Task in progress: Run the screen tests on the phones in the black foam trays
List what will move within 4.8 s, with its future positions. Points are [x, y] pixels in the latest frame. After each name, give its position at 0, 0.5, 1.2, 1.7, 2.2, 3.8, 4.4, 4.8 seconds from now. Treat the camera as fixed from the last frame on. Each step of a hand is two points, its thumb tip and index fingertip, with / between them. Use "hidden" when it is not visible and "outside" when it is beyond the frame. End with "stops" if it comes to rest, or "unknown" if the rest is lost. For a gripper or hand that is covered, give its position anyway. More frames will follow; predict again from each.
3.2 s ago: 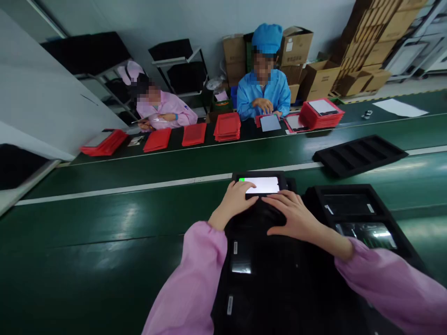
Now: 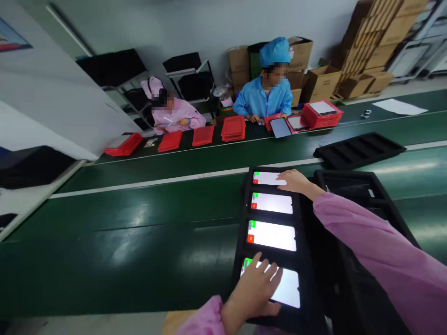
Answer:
black foam phone tray: [272, 237] [272, 237] [272, 237] [234, 256] [183, 260] [182, 269] [182, 269] hidden
black foam phone tray: hidden hidden hidden [276, 239] [276, 239] [276, 239] [267, 248] [181, 268]
left hand: [281, 307]/[281, 268] [280, 308]/[280, 277] [276, 253]/[280, 244] [203, 260]/[208, 247] [170, 256]/[169, 247] [283, 299]/[289, 294] [228, 273]/[229, 270] [144, 300]/[146, 307]
right hand: [274, 185]/[275, 180] [273, 190]/[274, 185] [291, 214]/[288, 202] [263, 272]/[267, 248] [277, 192]/[275, 188] [276, 244]/[270, 235] unknown

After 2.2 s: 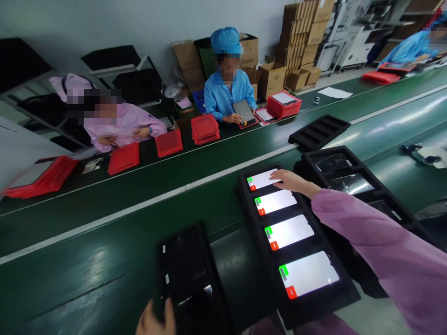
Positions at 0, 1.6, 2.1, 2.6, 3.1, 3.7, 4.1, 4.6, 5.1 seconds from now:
black foam phone tray: [193, 293] [196, 305] [196, 305] hidden hidden hidden hidden hidden hidden
black foam phone tray: [290, 234] [290, 234] [280, 240] [191, 304] [187, 300] stops
black foam phone tray: hidden hidden hidden [286, 228] [286, 228] [286, 228] [286, 228] [286, 228] [253, 264]
left hand: [174, 297]/[169, 287] [309, 282]/[313, 274] [250, 282]/[248, 279] outside [266, 218]/[267, 217] [274, 210]/[275, 205] [306, 288]/[310, 282] [304, 273]/[306, 266] [228, 307]/[228, 303]
right hand: [272, 183]/[268, 179] [288, 233]/[279, 227] unknown

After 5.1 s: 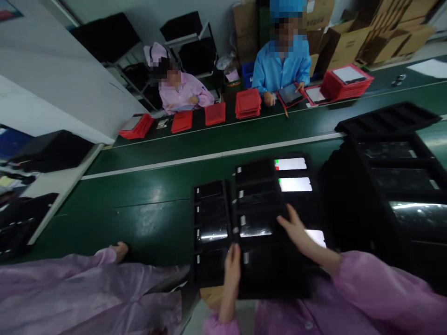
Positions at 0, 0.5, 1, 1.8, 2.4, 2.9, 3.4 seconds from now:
black foam phone tray: [262, 224] [205, 239] [205, 235] [205, 235] [205, 235] [205, 235] hidden
black foam phone tray: [302, 205] [302, 205] [302, 205] [295, 206] [294, 205] [266, 229] [205, 225]
left hand: [236, 243]/[236, 243] [224, 240]/[223, 233] [306, 255]/[310, 247] [268, 217]/[266, 211] [273, 218]/[270, 214] [233, 238]/[234, 233] [231, 242]/[234, 235]

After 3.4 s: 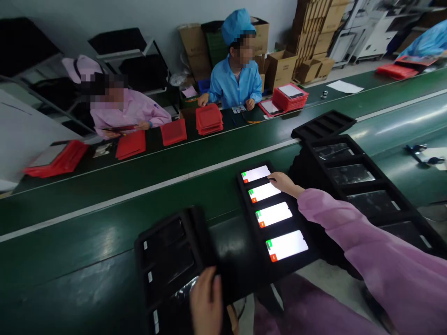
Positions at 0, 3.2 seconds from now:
black foam phone tray: [272, 215] [180, 287]
left hand: [216, 284]/[218, 272] [185, 292]/[168, 284]
right hand: [264, 182]/[264, 179] [270, 236]/[269, 230]

